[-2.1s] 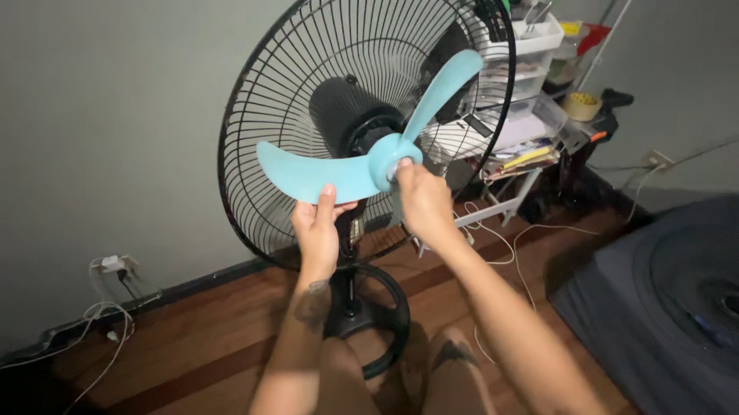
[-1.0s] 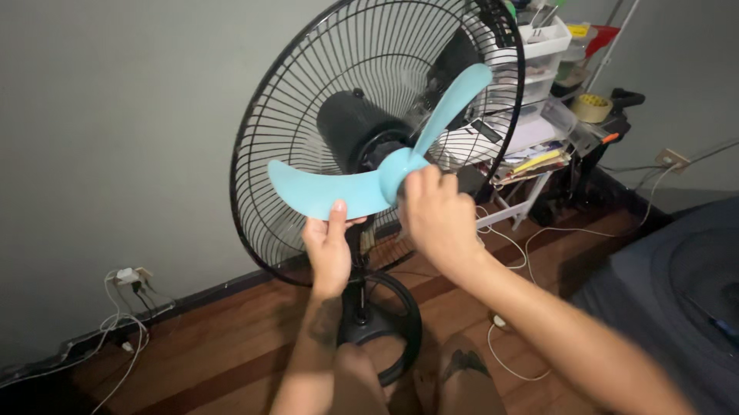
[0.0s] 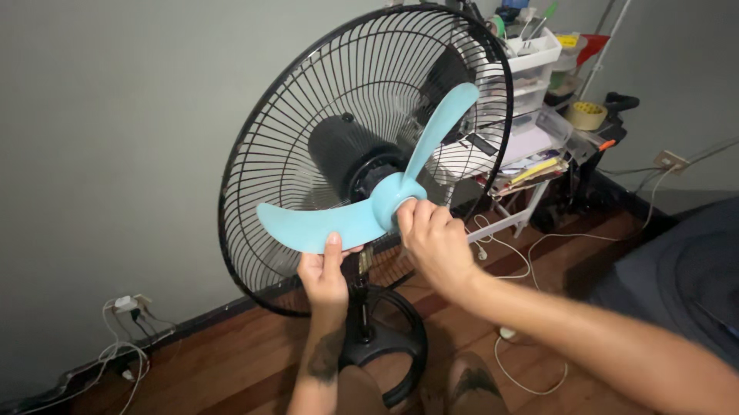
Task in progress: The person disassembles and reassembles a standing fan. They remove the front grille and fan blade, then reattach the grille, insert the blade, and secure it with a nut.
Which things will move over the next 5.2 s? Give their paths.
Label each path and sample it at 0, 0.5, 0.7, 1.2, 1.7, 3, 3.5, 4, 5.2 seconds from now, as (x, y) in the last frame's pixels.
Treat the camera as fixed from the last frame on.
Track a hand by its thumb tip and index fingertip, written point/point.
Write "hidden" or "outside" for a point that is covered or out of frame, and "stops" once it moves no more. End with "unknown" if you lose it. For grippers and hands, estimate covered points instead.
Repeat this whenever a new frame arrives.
pale gray blade cap nut: (403, 207) (409, 212) (407, 211) (408, 205) (405, 213) (437, 247) (397, 260) (339, 286) hidden
black fan stand with motor: (361, 262) (361, 262) (361, 262) (361, 262) (361, 262) (361, 262) (361, 262) (361, 262) (357, 284)
left hand: (332, 236)/(340, 227) (332, 231)/(338, 222) (335, 232)/(345, 227) (338, 228)/(348, 225) (403, 287)/(384, 280) (421, 262)/(414, 230) (407, 273)/(390, 242) (336, 284)/(345, 267) (360, 213)/(360, 199)
right hand: (404, 218)/(420, 209) (421, 217)/(414, 227) (416, 228)/(420, 204) (410, 213)/(428, 214) (398, 224)/(416, 212) (435, 263)/(427, 242) (422, 260)/(441, 226) (376, 234)/(406, 170) (377, 225)/(415, 175)

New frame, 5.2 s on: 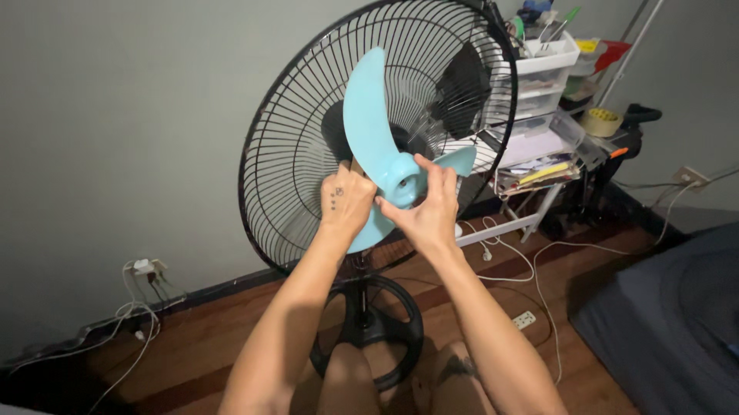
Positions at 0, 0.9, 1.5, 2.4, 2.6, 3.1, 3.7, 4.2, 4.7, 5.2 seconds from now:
light blue fan blade: (400, 180) (402, 185) (401, 185) (403, 196) (402, 197) (451, 249) (528, 250) (573, 281) (674, 338) outside
pale gray blade cap nut: hidden hidden (356, 230) hidden hidden hidden hidden (482, 284) (574, 324) (693, 348)
black fan stand with motor: (360, 256) (360, 250) (372, 230) (366, 241) (360, 243) (370, 238) (367, 243) (376, 237) stops
left hand: (368, 191)/(368, 177) (362, 188)/(362, 182) (363, 233)/(358, 228) (394, 169)/(387, 169) (394, 165)/(390, 165) (373, 182)/(391, 161) (395, 181)/(408, 164) (438, 267)/(461, 258) (528, 323)/(533, 321) (673, 355)/(663, 353)
right hand: (382, 201)/(420, 156) (379, 207)/(420, 164) (392, 216)/(399, 170) (381, 216)/(404, 175) (384, 221)/(402, 175) (433, 273)/(451, 227) (584, 279)/(533, 220) (625, 307)/(586, 255) (670, 329)/(703, 341) outside

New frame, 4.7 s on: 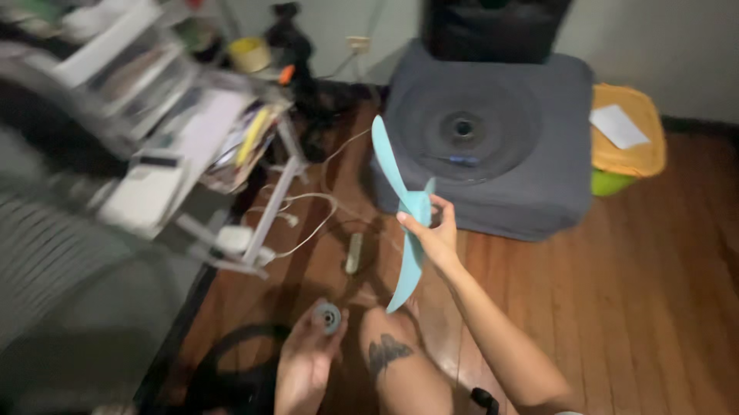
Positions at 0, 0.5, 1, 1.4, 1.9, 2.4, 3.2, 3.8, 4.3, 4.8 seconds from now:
light blue fan blade: (416, 211) (499, 64) (497, 50) (343, 258) stops
pale gray blade cap nut: (327, 317) (435, 187) (446, 156) (467, 148) hidden hidden (385, 265) stops
black rear wire grille with open center ring: (40, 254) (40, 254) (40, 254) (40, 254) (40, 254) (40, 254) outside (4, 338) outside outside
left hand: (314, 323)/(323, 307) (425, 220)/(423, 218) (443, 193)/(433, 186) (469, 181)/(457, 148) (371, 221)/(355, 208) outside outside outside outside outside
right hand: (403, 217)/(428, 199) (469, 162)/(492, 133) (464, 138)/(490, 111) (460, 182)/(462, 168) (426, 158)/(434, 151) (173, 339)/(169, 322) outside outside outside outside/(22, 334)

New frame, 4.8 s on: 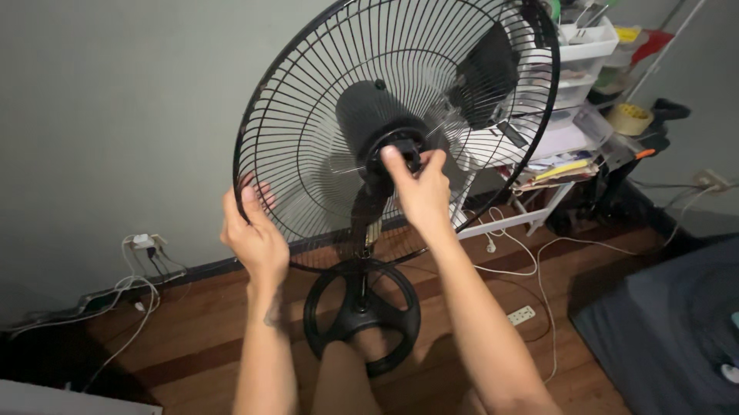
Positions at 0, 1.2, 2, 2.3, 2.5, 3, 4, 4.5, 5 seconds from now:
black grille lock ring: (402, 158) (400, 161) (399, 161) (402, 162) (401, 163) (402, 165) (469, 196) (534, 187) (519, 175)
left hand: (246, 188)/(250, 178) (246, 190)/(250, 178) (246, 191)/(251, 181) (249, 191)/(251, 181) (250, 192)/(253, 183) (250, 192)/(254, 181) (245, 191)/(250, 183) (263, 197)/(243, 184) (242, 201)/(254, 194)
right hand: (388, 156)/(420, 162) (458, 152)/(425, 155) (498, 163)/(464, 149) (458, 157)/(433, 164) (493, 160)/(471, 150) (462, 162)/(436, 167) (443, 214)/(477, 170) (514, 176)/(520, 173) (500, 170)/(507, 172)

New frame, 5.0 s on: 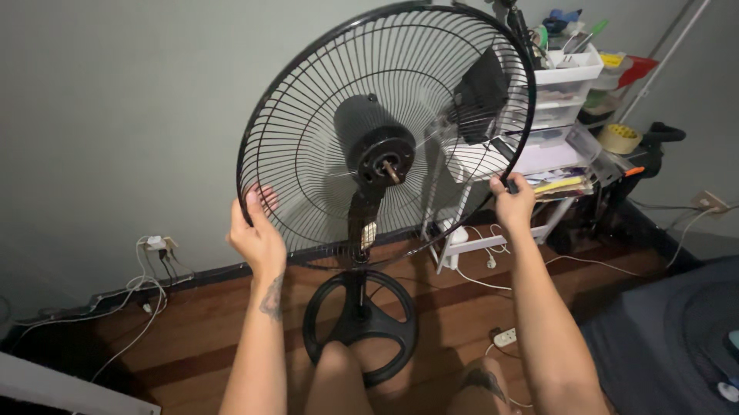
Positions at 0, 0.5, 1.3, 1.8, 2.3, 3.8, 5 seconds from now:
black rear wire grille with open center ring: (386, 160) (396, 177) (584, 327) (609, 413) (720, 398) outside outside
black grille lock ring: (510, 186) (532, 205) outside outside outside outside hidden
left hand: (250, 193)/(262, 190) (248, 216)/(258, 208) (469, 289)/(476, 293) (547, 318)/(541, 328) (658, 307)/(618, 293) outside (459, 315)/(459, 328)
right hand: (493, 181)/(500, 182) (514, 197)/(521, 197) outside outside outside outside (502, 302)/(503, 291)

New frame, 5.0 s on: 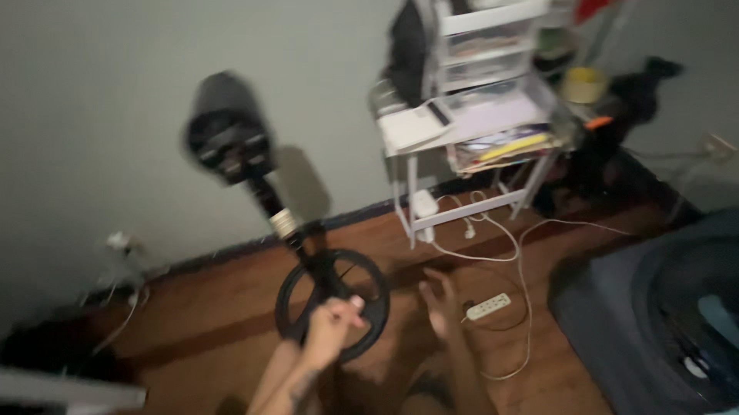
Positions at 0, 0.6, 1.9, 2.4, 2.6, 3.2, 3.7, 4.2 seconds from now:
black fan stand with motor: (278, 219) (284, 218) (240, 212) (242, 224) (274, 222) (280, 225) stops
left hand: (355, 307)/(359, 319) (228, 322)/(235, 321) (180, 136)/(207, 130) (193, 138)/(237, 138) (228, 173)/(247, 163) (284, 212)/(280, 197) (286, 211)/(286, 196) (262, 225)/(266, 231)
right hand: (423, 285)/(428, 272) (261, 220)/(295, 186) (222, 185)/(275, 121) (231, 220)/(300, 155) (283, 240)/(313, 194) (292, 227)/(309, 202) (262, 200)/(291, 158) (343, 197)/(332, 218)

